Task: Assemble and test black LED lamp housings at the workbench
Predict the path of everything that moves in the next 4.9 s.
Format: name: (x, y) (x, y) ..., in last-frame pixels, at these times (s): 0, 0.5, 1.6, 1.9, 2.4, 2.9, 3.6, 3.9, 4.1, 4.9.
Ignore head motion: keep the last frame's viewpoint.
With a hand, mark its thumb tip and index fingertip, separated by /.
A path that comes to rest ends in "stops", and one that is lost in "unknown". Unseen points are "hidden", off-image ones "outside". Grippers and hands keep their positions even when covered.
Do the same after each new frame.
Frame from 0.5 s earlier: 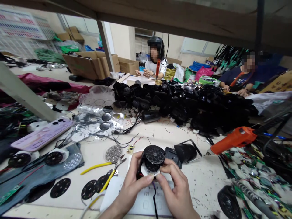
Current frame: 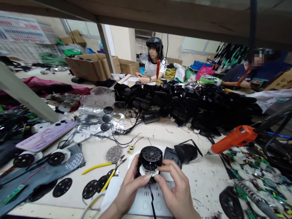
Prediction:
black lamp housing half with wiring: (149, 169) (150, 165) (151, 171) (151, 172) (145, 155) (145, 157) (145, 152) (142, 151) (144, 154) (145, 155)
LED module with patterned disc: (150, 162) (151, 164) (151, 165) (151, 166) (145, 155) (145, 158) (145, 154) (142, 153) (145, 156) (145, 156)
black power cord with plug: (153, 203) (154, 203) (160, 213) (160, 214) (156, 193) (160, 169) (157, 170) (159, 168) (160, 167) (156, 170)
left hand: (149, 172)/(146, 152) (148, 163)/(151, 156) (148, 152)/(156, 163) (149, 154)/(155, 164) (143, 146)/(145, 150) (147, 169)/(143, 150) (148, 164)/(140, 149) (146, 163)/(139, 151) (148, 168)/(141, 152) (148, 168)/(143, 151)
right hand: (159, 174)/(158, 172) (163, 169)/(158, 167) (161, 158)/(157, 158) (160, 160)/(156, 166) (155, 195)/(161, 176) (165, 171)/(160, 171) (159, 167)/(155, 169) (161, 170)/(158, 165) (164, 168)/(156, 165) (162, 174)/(153, 172)

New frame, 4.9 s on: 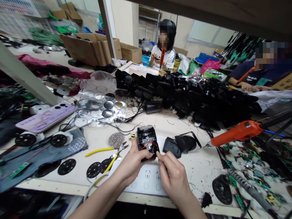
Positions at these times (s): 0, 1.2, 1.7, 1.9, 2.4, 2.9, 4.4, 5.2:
black lamp housing half with wiring: (147, 142) (150, 147) (150, 149) (151, 150) (152, 156) (153, 157) (158, 163) (160, 169)
black housing cover with bracket: (187, 142) (186, 142) (184, 139) (176, 138) (164, 146) (163, 148) (162, 150) (163, 156)
LED module with patterned disc: (148, 144) (150, 146) (151, 148) (152, 148) hidden hidden hidden hidden
black power cord with plug: (158, 156) (169, 196) (168, 197) (168, 200) (168, 199) (167, 199) (163, 201) (162, 196)
left hand: (151, 154)/(146, 138) (143, 137)/(154, 141) (146, 141)/(154, 146) (146, 140)/(156, 146) (147, 137)/(161, 144) (149, 137)/(163, 144) (168, 163)/(161, 145) (169, 170)/(164, 145)
right hand: (164, 161)/(155, 158) (183, 140)/(190, 136) (180, 144)/(190, 132) (172, 152)/(182, 128) (164, 168)/(167, 135) (163, 165)/(166, 136) (163, 179)/(164, 145) (163, 150)/(168, 132)

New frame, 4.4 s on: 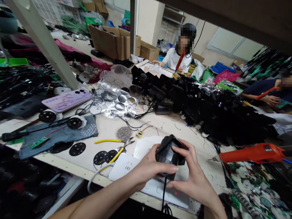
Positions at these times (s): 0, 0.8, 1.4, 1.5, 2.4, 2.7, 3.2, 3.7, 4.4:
black lamp housing half with wiring: (164, 165) (166, 172) (162, 163) (167, 168) (178, 187) (172, 196) (156, 180) outside outside
black housing cover with bracket: (169, 154) (170, 160) (165, 156) (169, 162) (180, 180) (174, 190) (159, 171) (143, 207) outside
black power cord with plug: (166, 206) (165, 201) (165, 205) (166, 207) (157, 208) (171, 218) outside outside outside
left hand: (176, 168)/(169, 148) (177, 176)/(171, 149) (157, 147)/(169, 160) (160, 149)/(174, 167) (172, 164)/(191, 191) (168, 177)/(185, 205) (162, 170)/(165, 170) (143, 204)/(151, 201) outside
right hand: (167, 183)/(173, 149) (172, 155)/(177, 137) (187, 153)/(182, 144) (193, 154)/(183, 149) (207, 165)/(186, 160) (197, 167)/(181, 171) (212, 200)/(206, 193) outside/(188, 205) (198, 195)/(194, 192)

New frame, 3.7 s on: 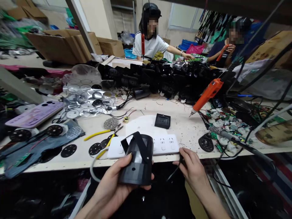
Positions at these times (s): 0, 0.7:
black lamp housing half with wiring: (136, 167) (188, 206)
black housing cover with bracket: (137, 159) (190, 201)
black power cord with plug: (176, 169) (175, 155)
left hand: (135, 154)/(145, 155) (186, 179)/(198, 204)
right hand: (178, 161)/(178, 150) (179, 137)/(176, 137)

